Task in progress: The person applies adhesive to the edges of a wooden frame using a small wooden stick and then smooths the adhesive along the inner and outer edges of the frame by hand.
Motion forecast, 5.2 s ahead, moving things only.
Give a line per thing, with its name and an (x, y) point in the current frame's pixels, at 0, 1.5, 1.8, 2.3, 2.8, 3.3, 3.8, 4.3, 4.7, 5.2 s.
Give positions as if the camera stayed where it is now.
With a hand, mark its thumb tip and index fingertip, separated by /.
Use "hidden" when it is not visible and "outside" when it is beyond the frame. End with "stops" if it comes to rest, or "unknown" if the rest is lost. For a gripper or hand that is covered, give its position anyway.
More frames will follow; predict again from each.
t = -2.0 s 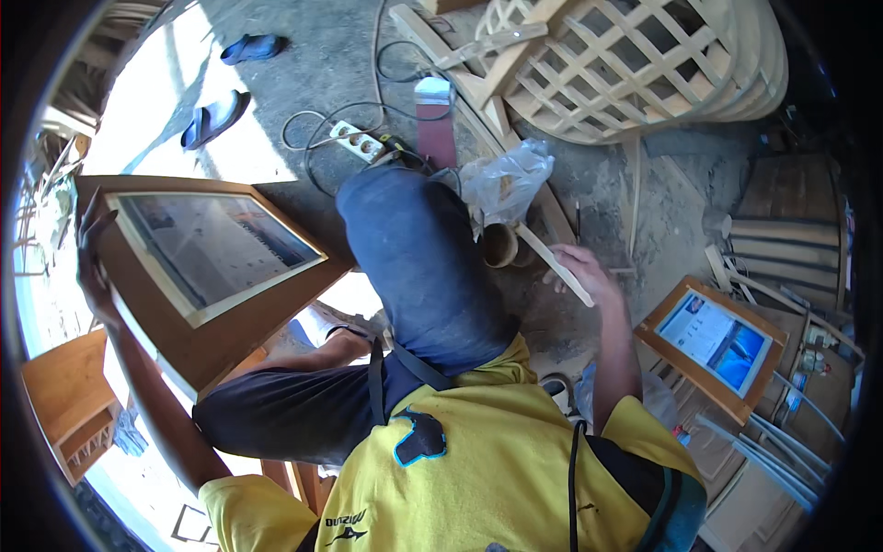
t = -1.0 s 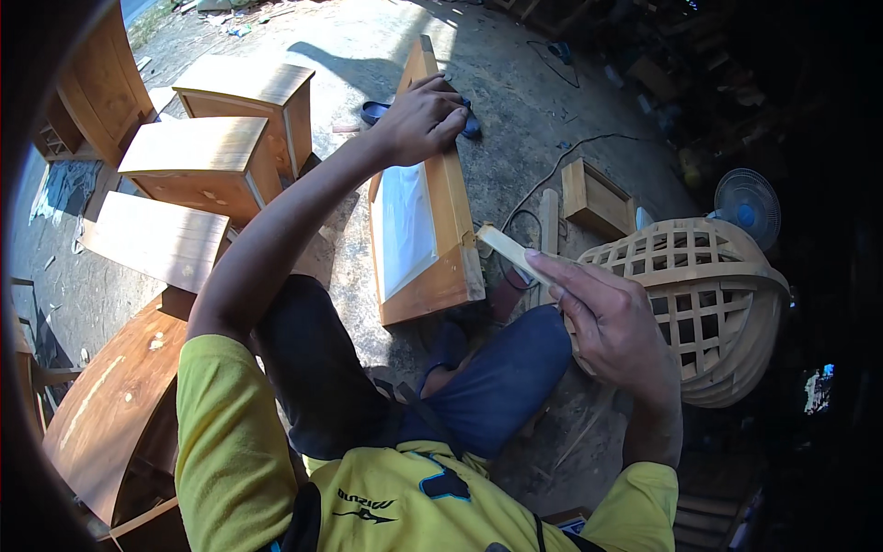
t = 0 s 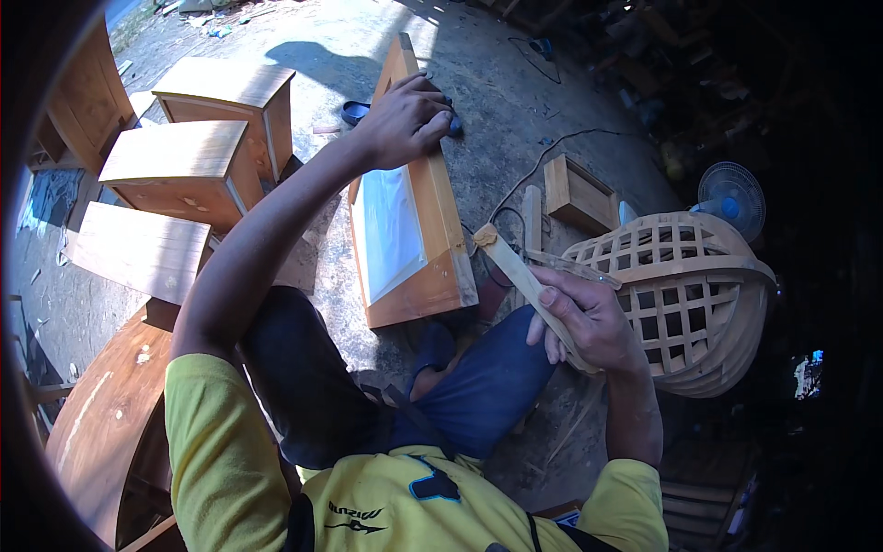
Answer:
wooden frame with paper-covered panel: (404, 214) (406, 212) (408, 213) (405, 214) (408, 215) (409, 214) (406, 198) (414, 185) (402, 197) (407, 210)
small flat wooden stick: (533, 293) (511, 275) (510, 268) (517, 281) (524, 271) (511, 267) (504, 279) (532, 289) (511, 273) (503, 268)
left hand: (447, 116)/(432, 127) (451, 118)/(429, 124) (454, 119)/(433, 124) (448, 120)/(428, 124) (448, 119)/(425, 122) (449, 118)/(427, 123) (433, 112)/(410, 124) (439, 112)/(423, 122) (434, 113)/(410, 128) (446, 122)/(422, 124)
right hand: (546, 293)/(520, 269) (536, 302)/(517, 266) (548, 296)/(523, 258) (543, 312)/(525, 277) (547, 303)/(532, 265) (538, 301)/(520, 262) (529, 310)/(513, 278) (536, 313)/(538, 271) (528, 301)/(520, 262) (521, 294)/(506, 258)

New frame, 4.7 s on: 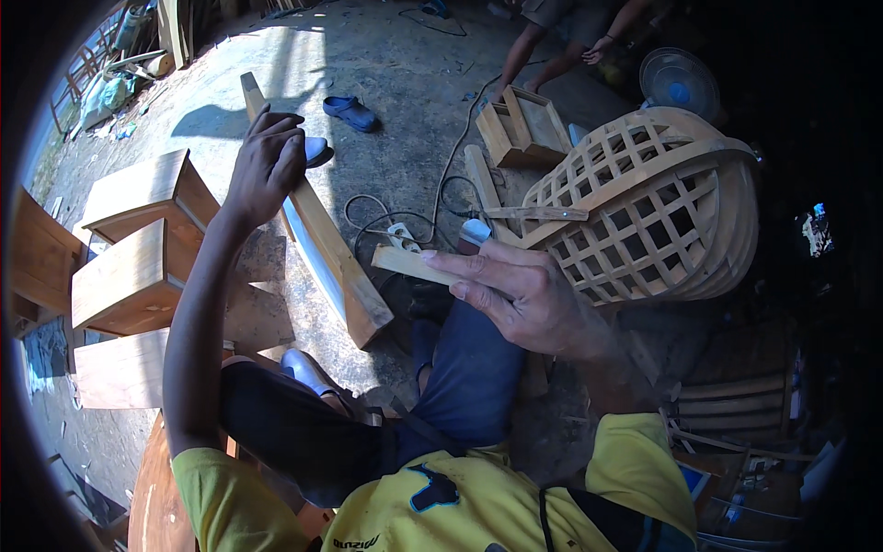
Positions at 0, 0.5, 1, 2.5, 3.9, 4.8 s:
wooden frame with paper-covered panel: (309, 232) (322, 240) (324, 239) (295, 242) (328, 239) (317, 209)
small flat wooden stick: (430, 270) (420, 269) (433, 283) (656, 374) (641, 396) (528, 355)
left hand: (301, 138)/(292, 160) (318, 140)/(303, 150) (319, 140)/(302, 151) (262, 176)/(240, 109) (269, 182)/(257, 103) (269, 143)/(282, 92)
right hand: (463, 292)/(434, 257) (452, 287)/(416, 258) (469, 303)/(432, 271) (630, 494)/(580, 521) (612, 470)/(597, 467) (514, 343)/(508, 349)

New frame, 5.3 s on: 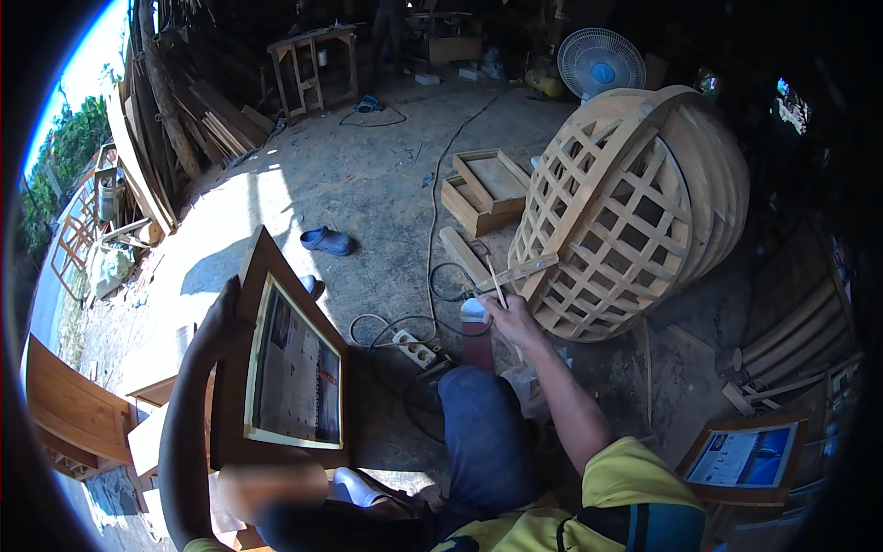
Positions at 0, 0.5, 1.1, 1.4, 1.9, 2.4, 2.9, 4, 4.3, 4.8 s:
wooden frame with paper-covered panel: (292, 367) (281, 371) (287, 357) (286, 355) (291, 359) (283, 367) (289, 359) (297, 345) (293, 350) (292, 357)
small flat wooden stick: (498, 290) (429, 235) (472, 241) (468, 242) (483, 235) (469, 237) (481, 233) (502, 226) (493, 228) (485, 234)
left hand: (248, 319)/(240, 270) (230, 304)/(221, 291) (243, 289)/(229, 284) (240, 287)/(235, 285) (246, 285)/(240, 281) (237, 297)/(232, 293) (244, 289)/(235, 284) (246, 275)/(245, 273) (239, 286)/(238, 282) (238, 286)/(236, 283)
right hand: (484, 300)/(483, 303) (430, 251)/(438, 247) (470, 255)/(491, 239) (462, 252)/(482, 238) (478, 243)/(494, 239) (462, 248)/(477, 247) (477, 246)/(490, 240) (494, 240)/(510, 232) (482, 242)/(494, 239) (479, 244)/(493, 245)

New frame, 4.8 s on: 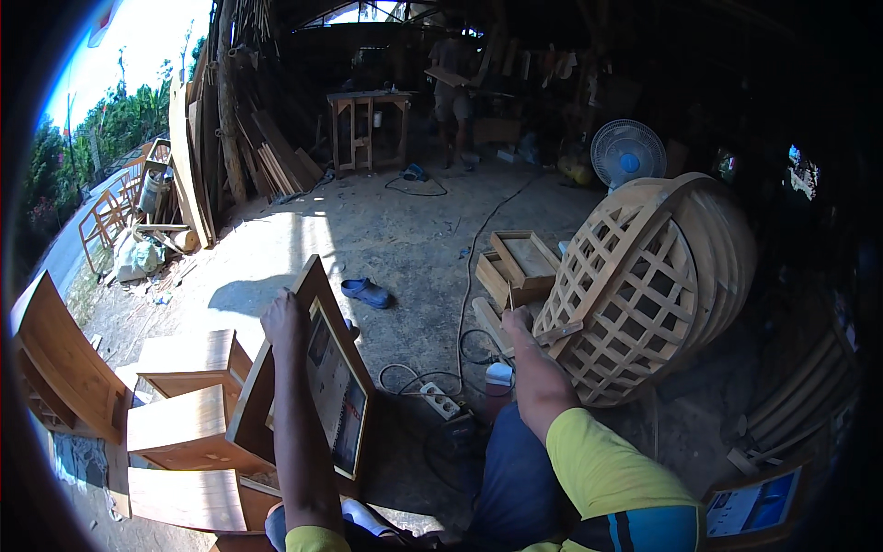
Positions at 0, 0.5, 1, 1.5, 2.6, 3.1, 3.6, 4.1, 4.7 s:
wooden frame with paper-covered panel: (328, 384) (336, 376) (334, 370) (334, 382) (353, 399) (355, 390) (357, 396) (345, 385) (357, 405)
small flat wooden stick: (512, 304) (521, 302) (516, 301) (506, 303) (561, 493) (575, 479) (594, 458) (556, 391) (565, 500)
left hand: (290, 306)/(287, 303) (298, 302)/(296, 299) (330, 301)/(321, 284) (328, 323)/(318, 306) (318, 324)/(306, 301) (335, 341)/(329, 324) (333, 331)/(324, 312) (345, 343)/(336, 324) (326, 327)/(315, 297)
right hand: (505, 312)/(518, 314) (507, 313)/(520, 312) (507, 314)/(517, 312) (504, 310)/(515, 312) (566, 492)/(563, 487) (548, 497)/(553, 497) (592, 460)/(586, 456) (557, 391)/(545, 380) (577, 506)/(570, 502)

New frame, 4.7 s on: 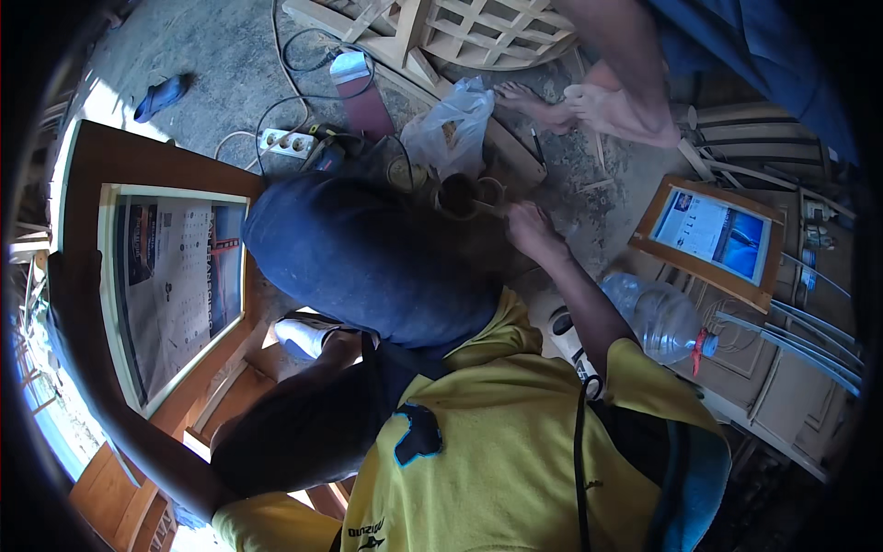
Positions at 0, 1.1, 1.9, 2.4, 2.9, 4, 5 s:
wooden frame with paper-covered panel: (177, 279) (169, 287) (152, 296) (138, 305) (140, 300) (143, 301) (148, 304)
small flat wooden stick: (497, 211) (468, 202) (494, 137) (134, 119) (117, 139) (134, 121) (400, 41)
left hand: (79, 267)/(56, 252) (97, 267)/(80, 272) (119, 255)/(92, 249) (128, 257)/(108, 271) (132, 254)/(114, 264) (132, 253)/(113, 256) (118, 260)/(96, 265)
right hand: (514, 217)/(505, 213) (479, 204)/(477, 198) (492, 126)/(472, 120) (175, 92)/(120, 108) (154, 103)/(107, 134) (174, 99)/(128, 121) (421, 36)/(405, 35)

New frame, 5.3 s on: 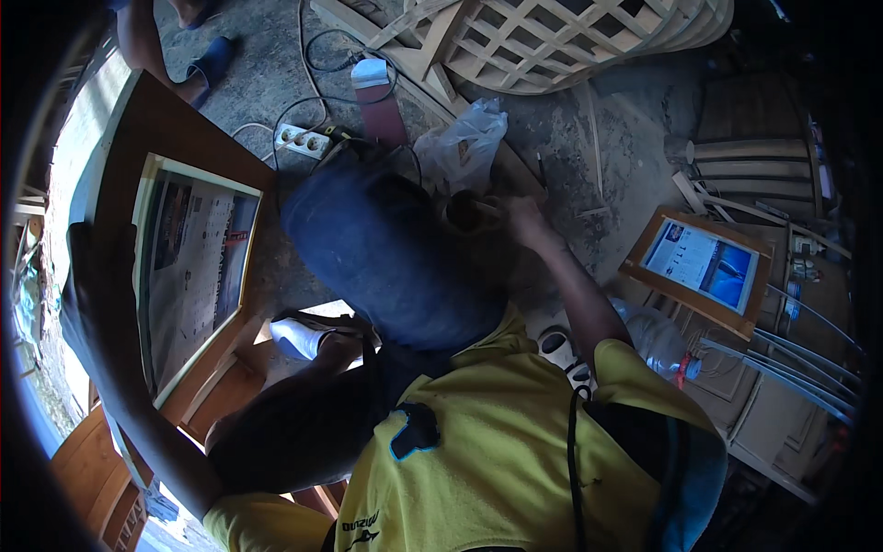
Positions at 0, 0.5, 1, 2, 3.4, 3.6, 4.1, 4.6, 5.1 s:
wooden frame with paper-covered panel: (190, 269) (171, 279) (169, 283) (152, 289) stops
small flat wooden stick: (494, 210) (502, 187) (518, 146) (159, 100) (182, 99) (144, 100) (165, 85) (158, 100) (158, 90)
left hand: (116, 240)/(89, 232) (130, 249)/(103, 253) (126, 241)/(100, 240) (138, 229)/(119, 238) stops
right hand: (499, 213)/(492, 205) (474, 220)/(482, 218) (523, 148)/(503, 137) (210, 79)/(163, 87) (236, 66)/(176, 84) (195, 64)/(140, 91) (216, 64)/(163, 79) (197, 73)/(153, 84) (200, 64)/(159, 78)

